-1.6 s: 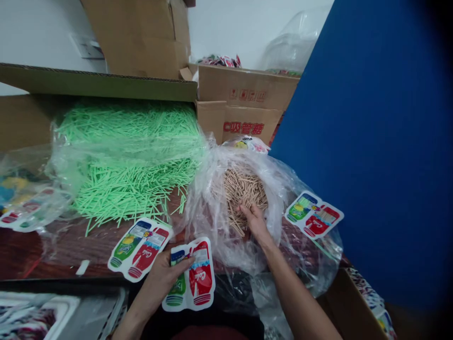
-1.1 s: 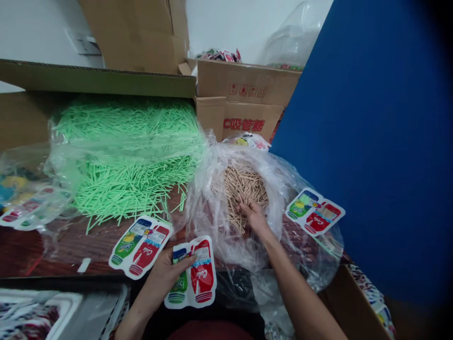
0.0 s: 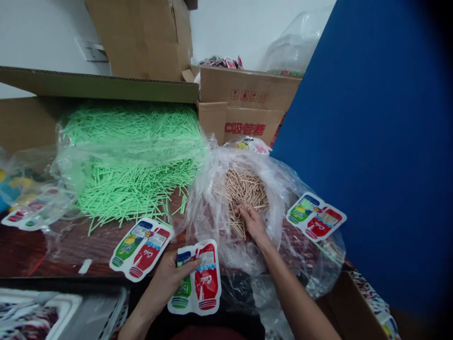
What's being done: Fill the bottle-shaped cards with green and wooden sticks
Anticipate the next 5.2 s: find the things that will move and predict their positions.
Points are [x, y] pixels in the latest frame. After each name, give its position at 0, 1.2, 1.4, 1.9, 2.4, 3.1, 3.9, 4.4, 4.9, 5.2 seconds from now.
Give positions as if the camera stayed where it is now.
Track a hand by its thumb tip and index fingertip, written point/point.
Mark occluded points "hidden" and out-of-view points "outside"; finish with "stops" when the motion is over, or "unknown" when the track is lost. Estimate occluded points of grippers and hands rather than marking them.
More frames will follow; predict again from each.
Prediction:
bottle-shaped cola and lime card: [195, 278] [212, 271] [210, 269] [209, 256] [205, 243] [197, 235] [195, 233] [191, 240] [195, 236] [196, 237]
bunch of wooden sticks: [242, 210] [234, 221] [233, 224] [221, 239] [217, 231] [210, 224] [206, 220] [204, 225] stops
left hand: [203, 260]/[204, 259] [221, 251]/[222, 246] [220, 250]/[220, 247] [215, 240]/[216, 239] [207, 231]/[204, 230] [202, 223]/[200, 220] [200, 221]/[192, 221] [196, 226]/[188, 220] [204, 233]/[201, 223] [204, 229]/[202, 226]
right hand: [242, 208]/[239, 207] [235, 214]/[233, 212] [230, 221]/[226, 220] [219, 220]/[213, 220] [211, 208]/[208, 209] [217, 213]/[209, 209] [214, 213]/[212, 207] [201, 239]/[197, 225] [202, 234]/[201, 222] [206, 234]/[205, 226]

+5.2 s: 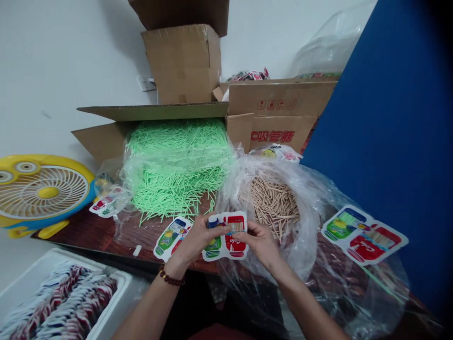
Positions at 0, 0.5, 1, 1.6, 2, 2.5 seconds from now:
bottle-shaped cola and lime card: [225, 236] [224, 239] [228, 237] [234, 235] [247, 235] [362, 236]
bunch of wooden sticks: [236, 226] [235, 228] [240, 226] [245, 225] [261, 230] [385, 235]
left hand: [233, 229]/[231, 227] [234, 234]/[232, 230] [231, 230]/[229, 228] [235, 227]/[231, 227] [247, 231]/[242, 230] [245, 231]/[243, 220]
right hand: [234, 235]/[233, 228] [236, 238]/[235, 232] [237, 237]/[234, 229] [240, 234]/[240, 226] [260, 234]/[258, 229] [376, 235]/[379, 231]

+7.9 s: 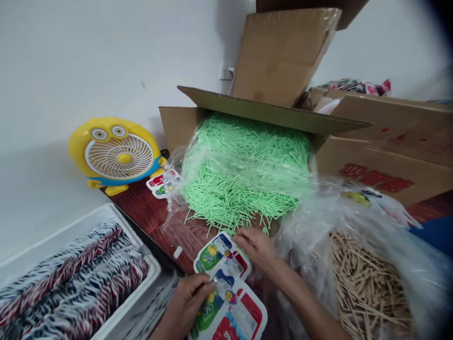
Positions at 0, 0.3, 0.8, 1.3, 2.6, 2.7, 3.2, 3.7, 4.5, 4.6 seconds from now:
bottle-shaped cola and lime card: [228, 310] [232, 299] [230, 296] [234, 300] [245, 295] [245, 296] [250, 300] [252, 290] [269, 282] [269, 278]
bunch of green sticks: hidden hidden [246, 214] [256, 219] [265, 228] [269, 226] [263, 239] [249, 248] [259, 261] [261, 262]
left hand: [216, 283]/[205, 304] [217, 279]/[213, 296] [217, 275]/[213, 292] [220, 277]/[215, 291] [232, 267]/[228, 278] [232, 266]/[227, 278] [234, 263]/[231, 279] [237, 259]/[236, 265] [258, 273]/[257, 263] [261, 276]/[258, 266]
right hand: [234, 241]/[235, 248] [226, 219]/[226, 217] [242, 213]/[240, 217] [254, 218]/[250, 223] [266, 215]/[263, 217] [272, 213]/[268, 213] [270, 231]/[266, 231] [260, 248]/[250, 227] [276, 267]/[266, 252] [280, 271]/[269, 252]

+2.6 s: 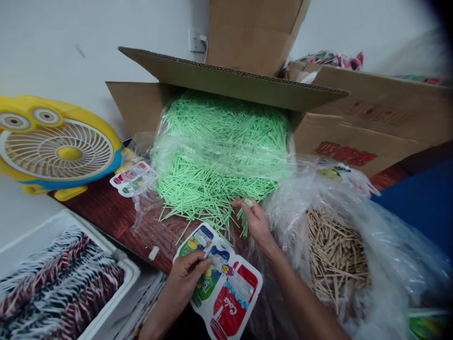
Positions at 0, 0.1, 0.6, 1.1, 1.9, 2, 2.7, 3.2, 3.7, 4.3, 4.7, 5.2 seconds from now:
bottle-shaped cola and lime card: [225, 287] [225, 288] [230, 292] [232, 282] [247, 272] [248, 268] [271, 299] [279, 329] outside outside outside outside
bunch of green sticks: [245, 215] [249, 212] [240, 230] [226, 241] [237, 252] [240, 253] [257, 275] [263, 291] [272, 314] hidden hidden hidden
left hand: [211, 260]/[208, 272] [211, 260]/[207, 272] [213, 257]/[210, 274] [215, 253]/[215, 258] [236, 265]/[237, 253] [240, 268]/[237, 256] [276, 290]/[268, 277] [286, 310]/[281, 309] [300, 333]/[290, 334] outside/[291, 334] [304, 331]/[287, 326] [302, 327]/[287, 322]
right hand: [245, 202]/[243, 204] [252, 199]/[248, 199] [247, 219]/[244, 220] [236, 241]/[227, 218] [255, 256]/[244, 242] [258, 260]/[247, 242] [281, 280]/[280, 282] [289, 297]/[291, 302] [337, 270]/[330, 279] [341, 251]/[330, 246] [343, 249]/[332, 246] [335, 270]/[325, 271]

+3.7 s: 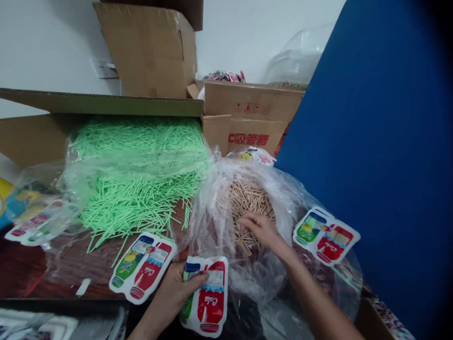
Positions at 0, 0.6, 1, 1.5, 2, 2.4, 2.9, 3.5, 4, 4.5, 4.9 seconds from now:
bottle-shaped cola and lime card: [205, 295] [204, 289] [200, 282] [200, 283] [201, 283] [202, 283] [216, 284] [219, 288] [217, 272] [212, 264] [206, 260]
bunch of wooden sticks: hidden hidden hidden [246, 223] [248, 224] [254, 222] [250, 224] [226, 241] [213, 257] [210, 256] [202, 256]
left hand: [210, 274]/[209, 280] [209, 274]/[206, 279] [205, 269]/[202, 276] [204, 267]/[201, 272] unknown
right hand: [241, 220]/[242, 230] [255, 209]/[250, 208] [253, 206]/[249, 207] [244, 222]/[242, 227] [245, 223]/[242, 225] [249, 220]/[247, 219] [253, 216]/[251, 214] [232, 232]/[233, 228] [226, 238]/[219, 225] [216, 259]/[213, 246] [211, 262]/[209, 252]

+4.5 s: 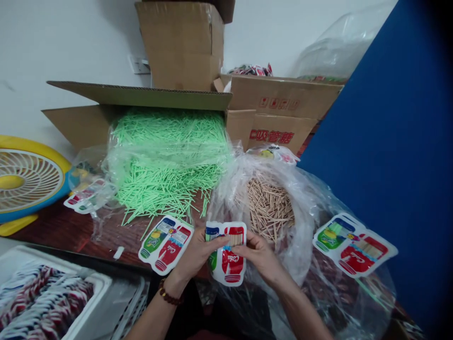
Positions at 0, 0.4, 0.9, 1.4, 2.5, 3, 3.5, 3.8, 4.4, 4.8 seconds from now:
bottle-shaped cola and lime card: [226, 252] [220, 248] [218, 249] [218, 249] [346, 244] stops
bunch of wooden sticks: [236, 238] [229, 237] [225, 240] [228, 241] [377, 249] [378, 255] hidden hidden hidden hidden
left hand: [229, 238]/[229, 237] [225, 242]/[223, 240] [224, 243]/[223, 240] [223, 240]/[221, 239] [214, 237]/[213, 234] [163, 235]/[159, 227] [158, 234]/[155, 226] [159, 232]/[156, 224] [159, 232]/[156, 228] [152, 229]/[154, 220]
right hand: [236, 245]/[233, 233] [231, 247]/[228, 238] [230, 248]/[230, 247] [228, 247]/[224, 241] [363, 252]/[371, 251] [258, 228]/[252, 225] [203, 205]/[207, 206] [201, 209]/[203, 207] [177, 210]/[181, 203] [183, 202]/[182, 205]

